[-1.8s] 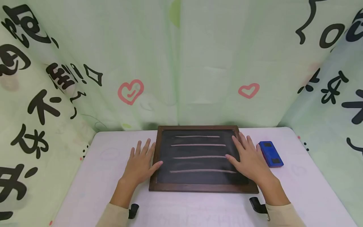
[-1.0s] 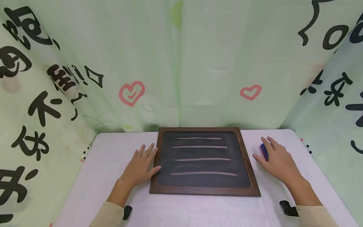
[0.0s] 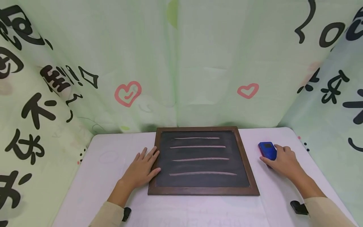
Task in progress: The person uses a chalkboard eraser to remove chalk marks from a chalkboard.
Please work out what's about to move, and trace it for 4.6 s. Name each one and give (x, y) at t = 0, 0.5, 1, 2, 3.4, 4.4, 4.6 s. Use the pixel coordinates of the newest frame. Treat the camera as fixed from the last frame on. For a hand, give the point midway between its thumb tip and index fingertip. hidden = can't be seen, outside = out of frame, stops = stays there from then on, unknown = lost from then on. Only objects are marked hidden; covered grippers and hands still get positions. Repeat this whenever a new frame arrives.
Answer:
blue chalkboard eraser: (270, 153) (270, 152) (269, 152) (253, 137) (232, 135) (226, 136) (223, 135)
right hand: (272, 152) (275, 154) (274, 153) (258, 138) (236, 134) (229, 135) (227, 134)

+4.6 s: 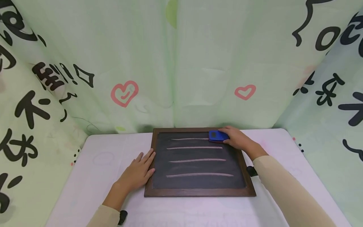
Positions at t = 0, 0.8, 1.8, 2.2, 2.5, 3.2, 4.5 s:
blue chalkboard eraser: (221, 136) (211, 136) (189, 137) (179, 137) (170, 138) (167, 138) (203, 138)
right hand: (224, 135) (214, 135) (193, 135) (184, 136) (176, 137) (173, 137) (208, 136)

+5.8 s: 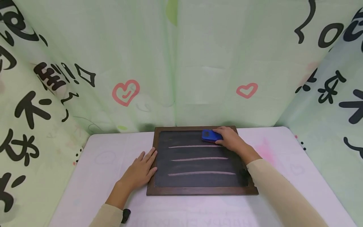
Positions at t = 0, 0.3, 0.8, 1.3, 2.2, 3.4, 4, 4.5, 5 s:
blue chalkboard eraser: (213, 136) (204, 136) (187, 136) (170, 137) (172, 137) (214, 133) (221, 136) (222, 140) (221, 143)
right hand: (218, 135) (209, 135) (193, 134) (176, 136) (180, 136) (219, 132) (227, 135) (227, 139) (228, 143)

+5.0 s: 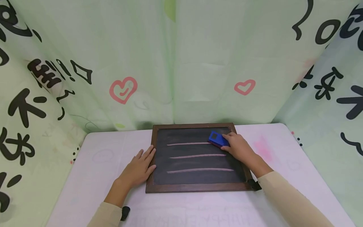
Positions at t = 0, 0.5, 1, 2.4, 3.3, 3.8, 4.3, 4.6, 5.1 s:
blue chalkboard eraser: (220, 141) (216, 141) (203, 141) (167, 143) (166, 144) (183, 143) (203, 140) (213, 139) (221, 138)
right hand: (226, 140) (222, 141) (210, 141) (174, 142) (172, 142) (187, 142) (207, 139) (217, 137) (224, 137)

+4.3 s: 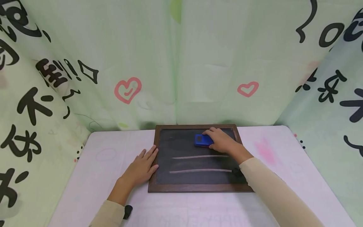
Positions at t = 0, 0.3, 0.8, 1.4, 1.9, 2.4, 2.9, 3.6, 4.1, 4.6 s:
blue chalkboard eraser: (205, 141) (216, 140) (223, 139) (219, 141) (206, 141) (188, 140) (173, 141) (168, 146) (174, 149) (186, 148)
right hand: (209, 140) (220, 138) (227, 138) (222, 140) (209, 140) (192, 140) (178, 140) (174, 144) (179, 147) (191, 146)

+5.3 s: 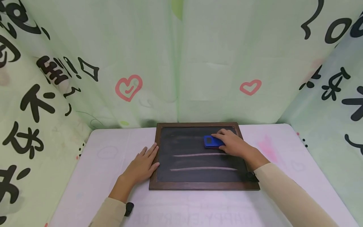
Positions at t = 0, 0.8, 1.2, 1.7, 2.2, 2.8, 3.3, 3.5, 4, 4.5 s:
blue chalkboard eraser: (215, 142) (225, 143) (226, 146) (228, 152) (224, 152) (206, 151) (189, 152) (181, 154) (169, 155) (170, 155)
right hand: (219, 140) (229, 142) (230, 145) (231, 151) (228, 151) (210, 150) (193, 151) (185, 152) (174, 154) (176, 153)

